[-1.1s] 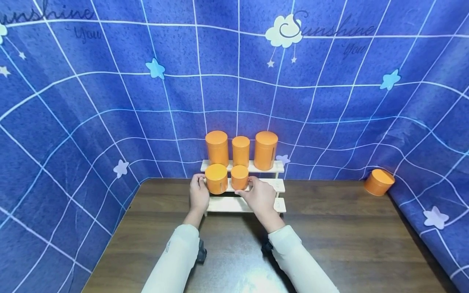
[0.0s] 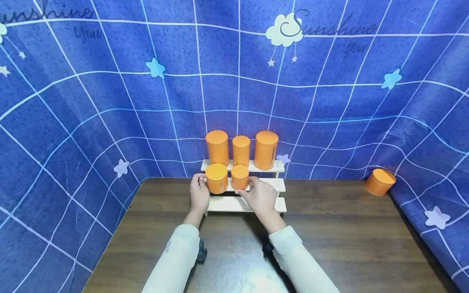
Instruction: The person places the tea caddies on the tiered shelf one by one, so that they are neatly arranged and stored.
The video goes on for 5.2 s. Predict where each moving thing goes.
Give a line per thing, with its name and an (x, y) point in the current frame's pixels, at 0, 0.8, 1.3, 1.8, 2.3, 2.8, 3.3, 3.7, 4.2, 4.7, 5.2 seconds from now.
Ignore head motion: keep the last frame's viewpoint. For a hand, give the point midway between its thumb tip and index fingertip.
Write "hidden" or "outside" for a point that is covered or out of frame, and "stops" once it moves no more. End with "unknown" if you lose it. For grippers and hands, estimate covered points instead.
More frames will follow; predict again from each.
right hand: (238, 185) (245, 185) (256, 189) (274, 185) (295, 180) (322, 179) (342, 179) (357, 180) (362, 181) (369, 182) (376, 183)

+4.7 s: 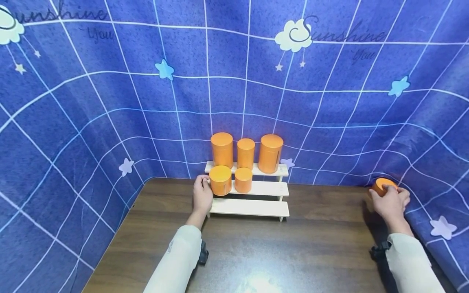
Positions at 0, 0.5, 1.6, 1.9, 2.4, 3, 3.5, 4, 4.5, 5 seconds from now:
short wide orange tea caddy: (384, 190) (383, 192) (373, 189) (371, 188) (368, 187) (360, 186) (349, 185) (339, 185) (332, 184) (325, 185)
right hand: (373, 189) (380, 190) (371, 186) (369, 185) (364, 184) (356, 183) (347, 183) (338, 184) (331, 184) (325, 184)

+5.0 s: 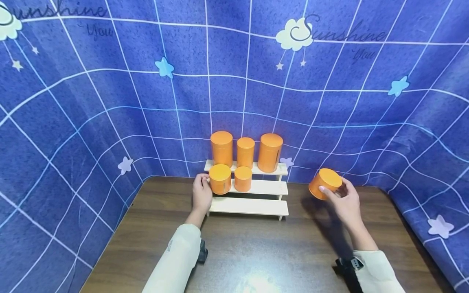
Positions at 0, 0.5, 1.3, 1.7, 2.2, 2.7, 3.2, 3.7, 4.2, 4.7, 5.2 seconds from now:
short wide orange tea caddy: (325, 184) (316, 184) (298, 187) (289, 189) (280, 188) (274, 185) (271, 181) stops
right hand: (324, 184) (314, 184) (295, 187) (286, 189) (277, 187) (272, 184) (267, 186) stops

